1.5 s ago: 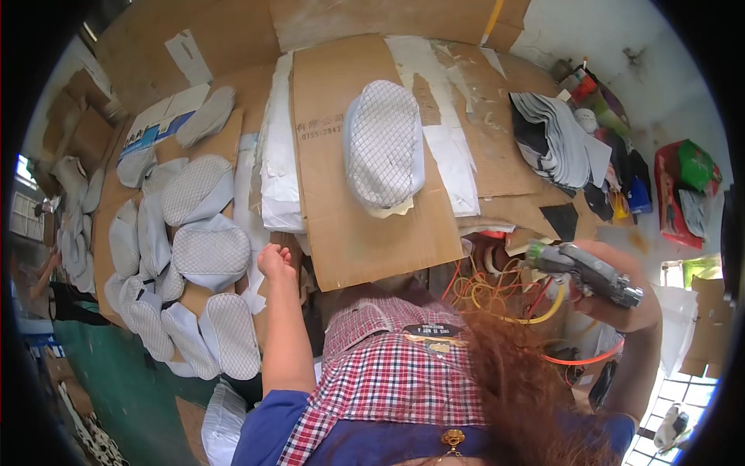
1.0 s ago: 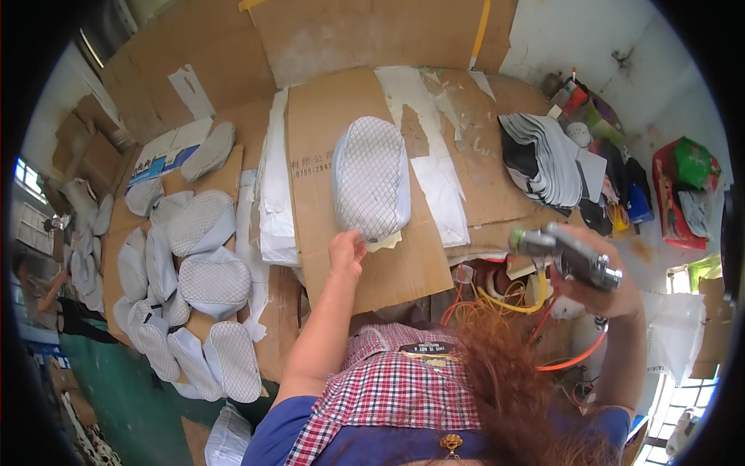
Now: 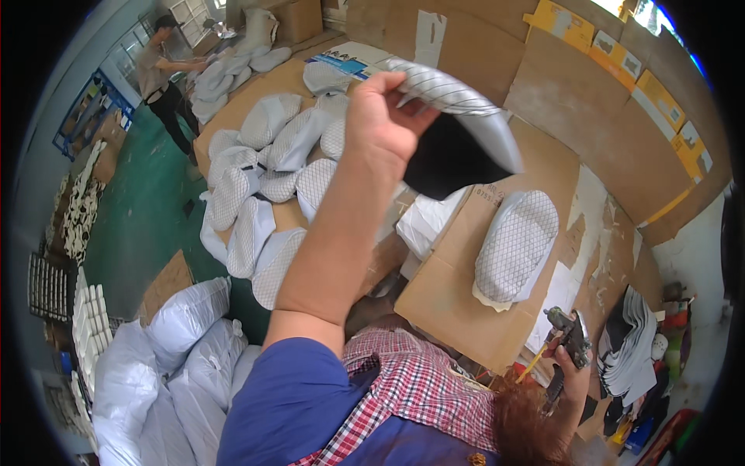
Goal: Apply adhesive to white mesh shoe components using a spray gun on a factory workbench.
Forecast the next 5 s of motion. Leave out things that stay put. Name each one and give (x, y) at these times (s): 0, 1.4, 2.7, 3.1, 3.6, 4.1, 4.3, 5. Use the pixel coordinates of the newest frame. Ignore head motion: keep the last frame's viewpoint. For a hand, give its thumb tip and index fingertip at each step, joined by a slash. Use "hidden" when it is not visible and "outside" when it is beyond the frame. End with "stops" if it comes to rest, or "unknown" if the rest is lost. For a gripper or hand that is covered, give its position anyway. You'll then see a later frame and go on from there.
metal spray gun: (570, 334) (581, 397) (544, 430) (560, 423) (619, 382) (599, 360) (577, 345) (546, 317)
white mesh shoe cover: (456, 122) (294, 93) stops
white mesh shoe cover: (516, 247) (516, 247) (516, 247) (516, 247) (516, 247) (540, 156) (498, 109) (334, 70)
left hand: (400, 75)/(401, 73) (479, 293)/(485, 283) (376, 231)/(376, 227) (437, 270)/(436, 261) (474, 274)/(473, 272) (528, 122)/(533, 119) (473, 65)/(483, 59) (322, 77)/(327, 82)
right hand: (562, 347)/(569, 326) (566, 404)/(591, 375) (513, 445)/(550, 412) (534, 438)/(569, 402) (600, 400)/(624, 367) (589, 368)/(601, 344) (566, 352)/(581, 329) (529, 319)/(549, 302)

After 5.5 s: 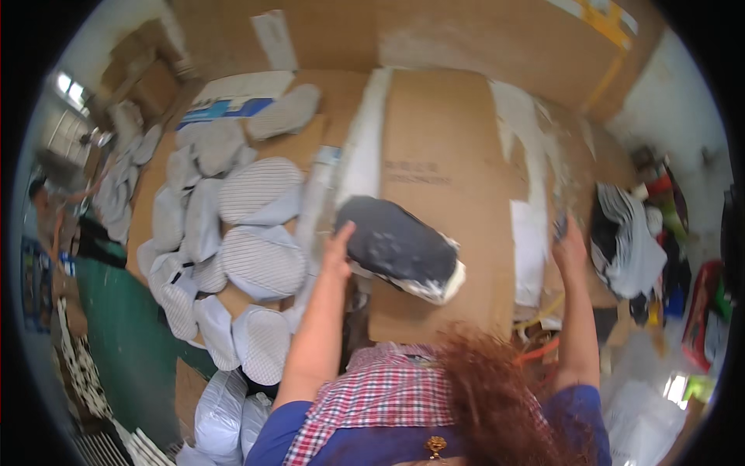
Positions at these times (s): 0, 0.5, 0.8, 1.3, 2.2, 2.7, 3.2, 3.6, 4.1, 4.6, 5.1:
metal spray gun: (561, 226) (555, 253) (555, 253) (555, 253) (555, 253) (555, 253) (555, 253) (555, 253) (555, 253) (549, 260) (633, 297)
black shoe-shaped form: (398, 246) (479, 201) (463, 204) (486, 200) (486, 200) (486, 200) hidden hidden hidden hidden hidden
white mesh shoe cover: hidden hidden hidden hidden (614, 182) (516, 79) (463, 190) (465, 203) (461, 204) (474, 207) (474, 207)
left hand: (353, 223)/(352, 221) (438, 158)/(404, 145) (446, 212)/(410, 200) (603, 274)/(597, 260) (616, 163)/(613, 154) (475, 76)/(485, 67) (444, 248)/(447, 238) (444, 259)/(448, 252) (438, 261)/(442, 257) (483, 248)/(471, 216) (493, 186)/(485, 153)
right hand: (563, 235)/(571, 216) (521, 256)/(521, 241) (630, 279)/(642, 279) (621, 278)/(634, 281) (633, 239)/(603, 203) (566, 81)/(552, 67) (500, 220)/(491, 216) (497, 234)/(495, 228) (493, 235)/(495, 230) (517, 275)/(525, 251) (596, 294)/(604, 270)

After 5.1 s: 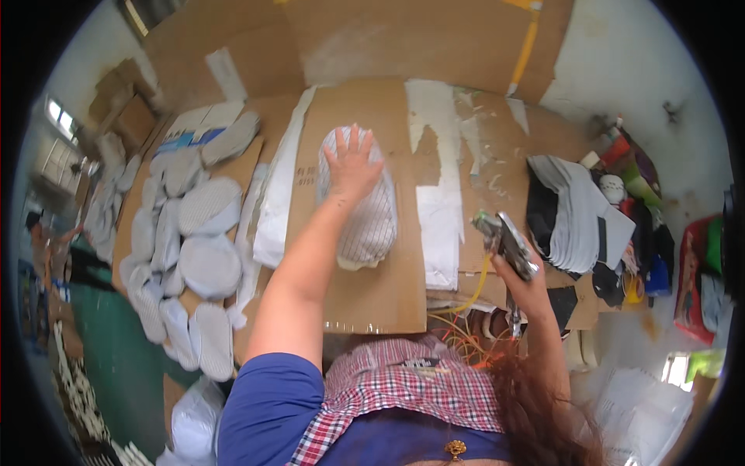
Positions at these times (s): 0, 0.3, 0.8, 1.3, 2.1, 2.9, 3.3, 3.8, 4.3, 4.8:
metal spray gun: (508, 241) (495, 273) (443, 296) (401, 358) (425, 457) (474, 443) (522, 387) (556, 310) (483, 225) hidden
white mesh shoe cover: (359, 198) (359, 198) (359, 198) (345, 200) (345, 202) (345, 202) (345, 202) (351, 195) (341, 134) (311, 102)
left hand: (379, 172)/(366, 143) (382, 190)/(370, 166) (391, 248)/(384, 221) (362, 260)/(364, 243) (276, 310)/(277, 308) (281, 300)/(282, 297) (348, 251)/(345, 250) (349, 243)/(345, 244) (321, 112)/(320, 112) (301, 106)/(303, 104)
right hand: (498, 260)/(504, 231) (497, 301)/(498, 261) (472, 306)/(486, 253) (451, 356)/(470, 296) (438, 464)/(479, 405) (482, 451)/(514, 392) (528, 390)/(542, 331) (549, 321)/(550, 274) (483, 225)/(490, 204) (367, 97)/(355, 91)

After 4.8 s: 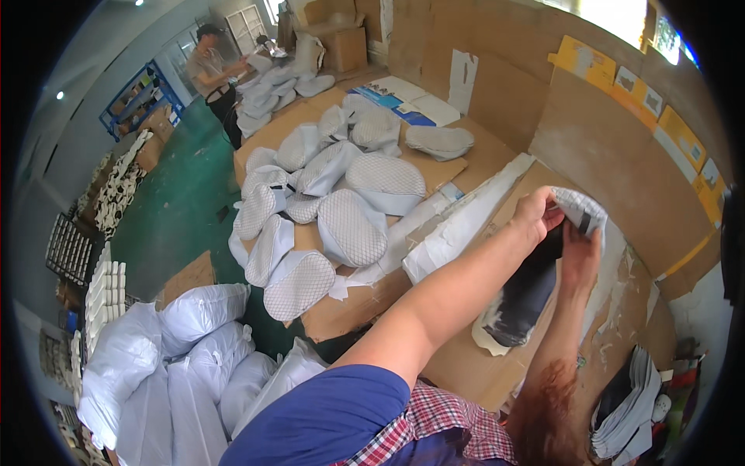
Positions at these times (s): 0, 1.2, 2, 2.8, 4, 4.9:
metal spray gun: hidden hidden hidden hidden (564, 355) (577, 418)
white mesh shoe cover: (577, 210) (351, 141) (270, 96) (264, 132) stops
white mesh shoe cover: hidden (527, 194) (480, 190) (498, 158) (508, 286) (525, 291)
left hand: (552, 192)/(553, 191) (296, 126)/(310, 118) (236, 83)/(238, 84) (473, 157)/(489, 151) (462, 310)/(464, 312) (499, 355)/(522, 333)
right hand: (597, 229)/(590, 213) (560, 165)/(549, 160) (537, 149)/(526, 148) (561, 152)/(559, 147) (542, 361)/(556, 358) (551, 430)/(582, 405)

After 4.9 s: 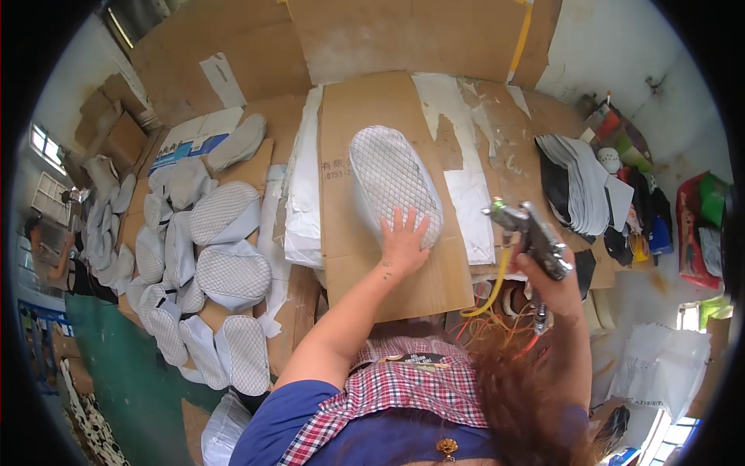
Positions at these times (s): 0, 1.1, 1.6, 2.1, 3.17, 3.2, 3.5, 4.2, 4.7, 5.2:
metal spray gun: (531, 235) (570, 345) (578, 355) (597, 283) (483, 193) (479, 203) stops
white mesh shoe cover: (395, 186) (395, 186) (395, 186) (395, 186) (389, 145) (388, 144) (361, 114) (178, 201) (134, 324) (219, 367)
white mesh shoe cover: hidden hidden hidden hidden hidden hidden hidden hidden (267, 158) (278, 144)
left hand: (425, 250)/(424, 218) (308, 307)/(309, 304) (304, 311)/(305, 308) (399, 244)/(396, 242) (370, 151)/(371, 153) (368, 148)/(370, 150) (316, 109)/(319, 113) (152, 218)/(156, 219) (122, 349)/(125, 346) (246, 281)/(251, 277)
right hand: (520, 264)/(524, 221) (541, 385)/(560, 329) (551, 396)/(568, 336) (585, 322)/(586, 265) (463, 199)/(464, 181) (446, 196)/(441, 185) (402, 116)/(387, 114) (234, 152)/(220, 161) (288, 81)/(274, 85) (290, 76)/(274, 83)

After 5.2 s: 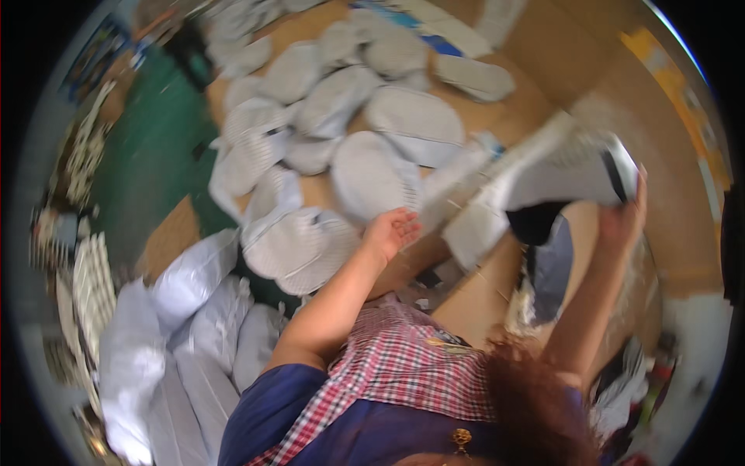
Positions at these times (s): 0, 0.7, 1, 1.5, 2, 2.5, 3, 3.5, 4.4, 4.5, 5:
metal spray gun: (578, 337) (578, 337) (578, 337) (578, 337) (578, 337) (578, 337) (578, 337) (590, 365) (606, 440) (599, 449) outside
white mesh shoe cover: (570, 181) (567, 251) (540, 272) (554, 270) (538, 262) (533, 260) (526, 254) (561, 279) (572, 287) stops
left hand: (396, 212)/(402, 212) (523, 264)/(526, 259) (491, 301)/(493, 299) (503, 266)/(503, 271) (508, 300)/(506, 304) (494, 291)/(494, 292) (483, 267)/(478, 266) (568, 257)/(565, 222) (541, 325)/(552, 305) (535, 330)/(547, 314) (450, 269)/(455, 259)
right hand: (637, 169)/(624, 151) (572, 285)/(565, 274) (540, 320)/(529, 315) (525, 316)/(515, 311) (534, 310)/(526, 308) (539, 318)/(541, 325) (558, 351)/(575, 346) (574, 377)/(592, 363) (586, 444)/(609, 425) (579, 453)/(603, 433) outside/(586, 459)

